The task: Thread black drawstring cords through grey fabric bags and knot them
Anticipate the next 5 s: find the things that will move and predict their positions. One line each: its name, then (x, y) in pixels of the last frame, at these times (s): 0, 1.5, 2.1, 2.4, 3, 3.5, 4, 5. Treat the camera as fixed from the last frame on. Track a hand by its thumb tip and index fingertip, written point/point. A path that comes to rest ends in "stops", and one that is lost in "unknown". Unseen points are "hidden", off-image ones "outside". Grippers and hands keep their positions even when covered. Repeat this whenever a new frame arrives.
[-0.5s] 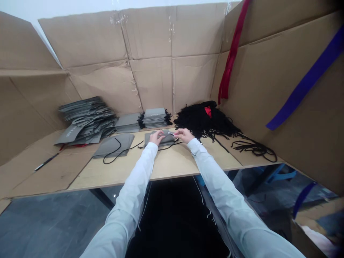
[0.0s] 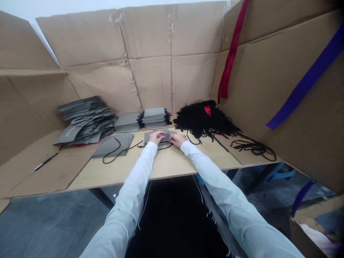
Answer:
left hand: (164, 137)/(165, 134) (166, 139)/(165, 140) (164, 142)/(164, 141) (164, 143)/(163, 141) (165, 141)/(163, 139) (163, 138)/(161, 137) (163, 142)/(161, 140) (167, 139)/(167, 138)

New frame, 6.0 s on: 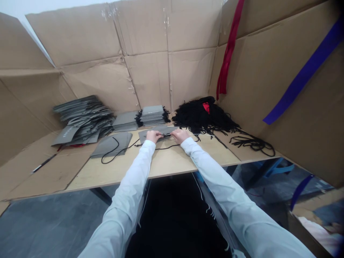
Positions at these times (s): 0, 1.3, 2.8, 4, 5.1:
thin white threading needle: hidden (191, 126) (177, 127) (171, 127) (176, 126)
right hand: (172, 135)/(171, 135) (171, 134)/(168, 135) (180, 124)/(182, 124) (177, 126)/(178, 126) (182, 124)/(183, 123)

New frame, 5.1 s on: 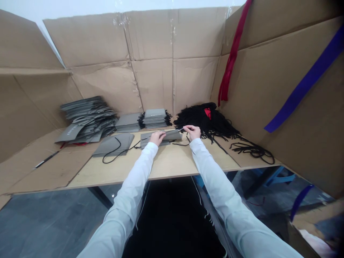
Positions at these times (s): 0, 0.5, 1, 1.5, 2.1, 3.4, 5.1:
black drawstring cord: (136, 147) (136, 147) (136, 147) (133, 147) (133, 146) (134, 146) (149, 134)
thin white threading needle: (178, 130) (182, 129) (187, 132) (189, 132) (193, 133) (193, 132) (197, 133)
left hand: (165, 135)/(166, 134) (164, 137)/(167, 132) (153, 138)/(154, 138) (159, 141)/(158, 139) (158, 139)/(157, 136) (157, 146)/(158, 143) (151, 131)/(149, 134)
right hand: (184, 127)/(185, 127) (187, 127)/(188, 126) (191, 130)/(192, 131) (193, 130)/(194, 130) (175, 137)/(175, 137) (176, 138)/(175, 139) (179, 133)/(178, 132)

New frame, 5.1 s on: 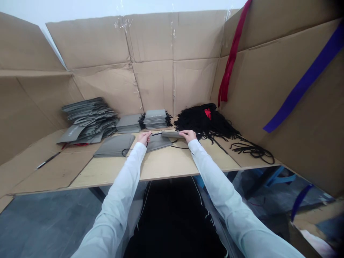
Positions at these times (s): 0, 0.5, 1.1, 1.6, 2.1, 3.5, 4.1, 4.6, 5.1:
black drawstring cord: (150, 135) (153, 137) (155, 137) (156, 138) (154, 138) (134, 150) stops
thin white threading needle: (197, 134) (197, 134) (196, 134) (196, 133) (195, 133) (194, 133) (191, 130) (189, 128) (190, 126)
left hand: (152, 132)/(150, 134) (155, 136)/(154, 134) (157, 136)/(157, 135) (157, 135)/(156, 135) (157, 135)/(156, 135) (161, 140)/(161, 135) (159, 138)/(158, 133) (158, 137)/(155, 132) (156, 136)/(154, 130)
right hand: (179, 133)/(179, 133) (179, 134)/(179, 133) (178, 134)/(178, 133) (178, 134)/(177, 133) (176, 135)/(176, 134) (176, 136)/(176, 135) (178, 133)/(177, 131) (188, 127)/(189, 126) (188, 126)/(187, 126)

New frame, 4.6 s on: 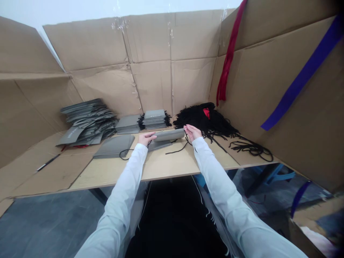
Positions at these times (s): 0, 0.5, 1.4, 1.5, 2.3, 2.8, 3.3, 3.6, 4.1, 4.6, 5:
grey fabric bag: (168, 134) (168, 134) (170, 134) (170, 134) (171, 135) (166, 136) (164, 136) (164, 137) (160, 134) (163, 136) (163, 136)
black drawstring cord: (131, 150) (131, 150) (131, 150) (131, 150) (131, 150) (184, 140) (183, 140) (184, 141) (177, 138) (180, 140) (183, 141)
thin white threading needle: (188, 128) (189, 126) (193, 125) (194, 125) (193, 127) (195, 128) (198, 129) (199, 131) (191, 127) (188, 128) hidden
left hand: (157, 137)/(155, 132) (155, 136)/(153, 130) (157, 137)/(156, 132) (158, 137)/(156, 133) (158, 138)/(157, 133) (153, 138)/(152, 134) (152, 138)/(150, 134) (152, 138)/(150, 134) (149, 137)/(147, 133) (152, 138)/(150, 134) (152, 138)/(150, 134)
right hand: (186, 126)/(188, 125) (187, 125)/(186, 125) (192, 123)/(191, 125) (192, 123)/(192, 125) (194, 125)/(194, 124) (212, 123)/(210, 123) (221, 125)/(218, 125) (226, 131)/(224, 129) (212, 129)/(213, 129) (186, 129)/(187, 126) (183, 130)/(183, 131)

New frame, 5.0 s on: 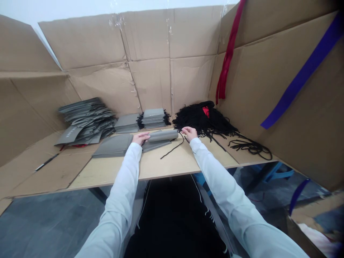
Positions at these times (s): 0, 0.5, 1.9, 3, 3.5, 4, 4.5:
grey fabric bag: (162, 135) (162, 135) (136, 126) (152, 146) (149, 147) (150, 147) (147, 148)
black drawstring cord: (182, 140) (181, 139) (124, 160) (167, 139) stops
thin white threading needle: hidden hidden hidden (173, 135) (173, 130) (173, 126) (175, 118)
left hand: (151, 137)/(149, 133) (150, 137)/(149, 133) (133, 102)/(136, 98) (164, 142)/(164, 138) (164, 145)/(163, 139) (162, 142)/(162, 139) (166, 141)/(164, 134)
right hand: (182, 129)/(182, 130) (188, 124)/(185, 125) (171, 139)/(170, 138) (170, 142)/(175, 139) unknown

